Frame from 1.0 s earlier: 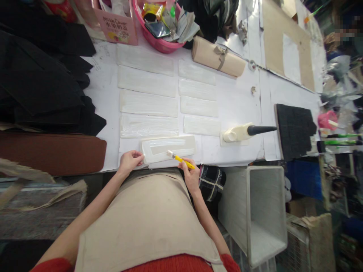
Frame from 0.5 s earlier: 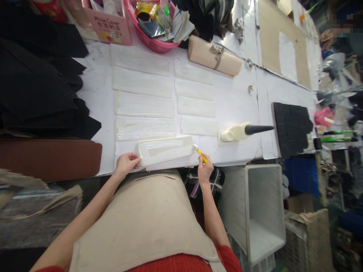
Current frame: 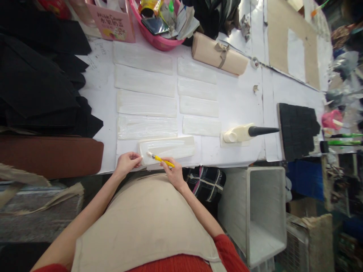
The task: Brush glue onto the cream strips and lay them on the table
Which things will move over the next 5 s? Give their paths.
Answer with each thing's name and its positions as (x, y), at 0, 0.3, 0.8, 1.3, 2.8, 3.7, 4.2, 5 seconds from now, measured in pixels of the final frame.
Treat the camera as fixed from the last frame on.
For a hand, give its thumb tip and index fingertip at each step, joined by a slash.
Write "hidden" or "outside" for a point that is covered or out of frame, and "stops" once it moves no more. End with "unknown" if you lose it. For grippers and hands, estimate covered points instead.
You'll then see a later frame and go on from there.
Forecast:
yellow-handled glue brush: (161, 159) (176, 154) (164, 151) (199, 149) (182, 164) (189, 163) (171, 160) (224, 159)
cream strip: (167, 150) (167, 149) (168, 150) (167, 150) (167, 151) (166, 150) (167, 149) (189, 138)
left hand: (144, 158)/(140, 158) (143, 158)/(140, 158) (144, 158)/(140, 158) (144, 158)/(141, 158) (143, 158)/(140, 158) (142, 158)/(140, 158) (142, 159)/(140, 158) (182, 139)/(169, 141)
right hand: (163, 162)/(161, 160) (179, 156)/(177, 155) (167, 151)/(166, 150) (204, 149)/(200, 147) (183, 166)/(180, 163) (189, 164)/(188, 162) (173, 162)/(171, 160) (226, 162)/(222, 159)

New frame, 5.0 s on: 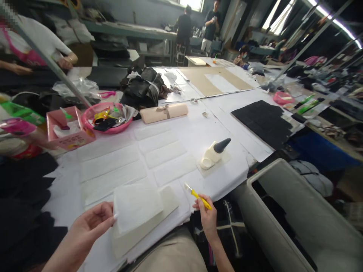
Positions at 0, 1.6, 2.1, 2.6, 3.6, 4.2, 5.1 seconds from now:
yellow-handled glue brush: (198, 196) hidden (219, 172) (211, 167) (216, 173) (158, 208) (120, 236)
cream strip: (138, 202) (186, 121) stops
cream strip: (149, 225) (149, 225) (149, 225) (149, 225) (146, 217) (151, 213) (156, 208)
left hand: (119, 215)/(108, 224) (177, 125)/(176, 123) (170, 151)/(166, 155) unknown

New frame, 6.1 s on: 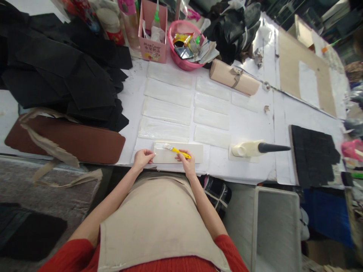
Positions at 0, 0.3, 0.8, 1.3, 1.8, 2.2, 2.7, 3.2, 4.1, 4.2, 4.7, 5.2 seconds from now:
yellow-handled glue brush: (178, 152) (201, 155) (178, 165) (191, 167) (185, 163) (214, 169) (211, 164) (190, 160) (198, 154) (198, 154) (168, 154) (169, 161)
right hand: (180, 152)/(180, 151) (203, 157)/(203, 156) (180, 167)/(179, 165) (192, 167)/(190, 166) (188, 164)/(187, 164) (216, 169)/(214, 168) (213, 166)/(212, 164) (195, 162)/(193, 161) (204, 157)/(203, 155) (202, 157)/(201, 155) (170, 156)/(170, 155) (172, 161)/(172, 161)

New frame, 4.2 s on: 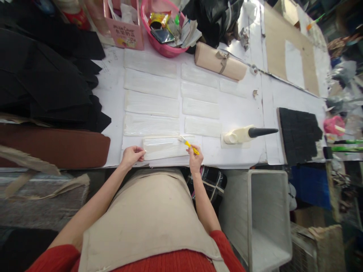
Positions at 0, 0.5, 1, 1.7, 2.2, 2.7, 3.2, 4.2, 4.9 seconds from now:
yellow-handled glue brush: (189, 146) (158, 149) (160, 156) (162, 152) (203, 153) (221, 155) (233, 155) (237, 157) (246, 146)
cream strip: (169, 147) (172, 147) (171, 147) (171, 148) (169, 147) (175, 148) (243, 98) (238, 104) (236, 103)
left hand: (148, 152)/(144, 151) (147, 151)/(144, 151) (146, 152)/(144, 151) (146, 152)/(144, 151) (148, 152)/(145, 151) (159, 147)/(152, 147) (262, 97)/(252, 92) (235, 98)/(230, 99) (183, 134)/(174, 138)
right hand: (194, 148)/(193, 146) (160, 151)/(160, 150) (164, 156)/(164, 156) (170, 152)/(171, 149) (203, 156)/(202, 155) (225, 156)/(222, 156) (238, 157)/(232, 157) (244, 160)/(236, 160) (247, 147)/(244, 144)

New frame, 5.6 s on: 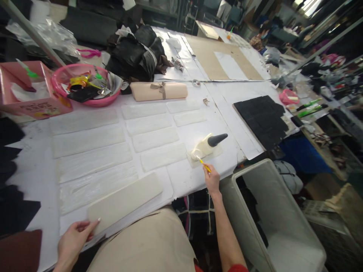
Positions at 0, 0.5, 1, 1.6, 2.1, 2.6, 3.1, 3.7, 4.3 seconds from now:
yellow-handled glue brush: (204, 164) (207, 169) (123, 202) (112, 204) (158, 189) (107, 225) (157, 200) (162, 199) (162, 195)
cream strip: (126, 202) (130, 196) (136, 192) stops
left hand: (101, 218)/(90, 223) (98, 219)/(90, 225) (91, 225)/(87, 228) stops
right hand: (204, 166)/(203, 163) (210, 171)/(211, 171) (126, 201)/(131, 197) (113, 202)/(119, 198) (157, 190)/(160, 185) (112, 223)/(117, 213) (155, 204)/(158, 198) (161, 201)/(165, 196) (162, 198)/(166, 194)

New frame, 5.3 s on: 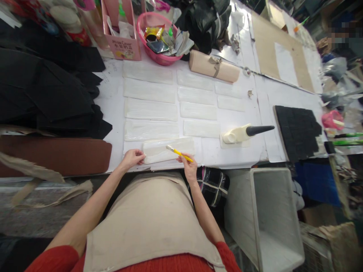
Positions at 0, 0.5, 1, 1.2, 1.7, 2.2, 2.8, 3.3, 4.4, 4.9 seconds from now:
yellow-handled glue brush: (180, 154) (158, 153) (160, 154) (174, 154) (161, 154) (196, 150) (199, 157) (201, 155) (158, 166) (207, 163)
right hand: (183, 156)/(182, 155) (161, 154)/(161, 153) (163, 153)/(164, 154) (177, 154)/(177, 154) (166, 155)/(166, 154) (198, 152)/(197, 152) (200, 157)/(200, 157) (202, 158)/(200, 156) (161, 168)/(161, 166) (207, 163)/(207, 163)

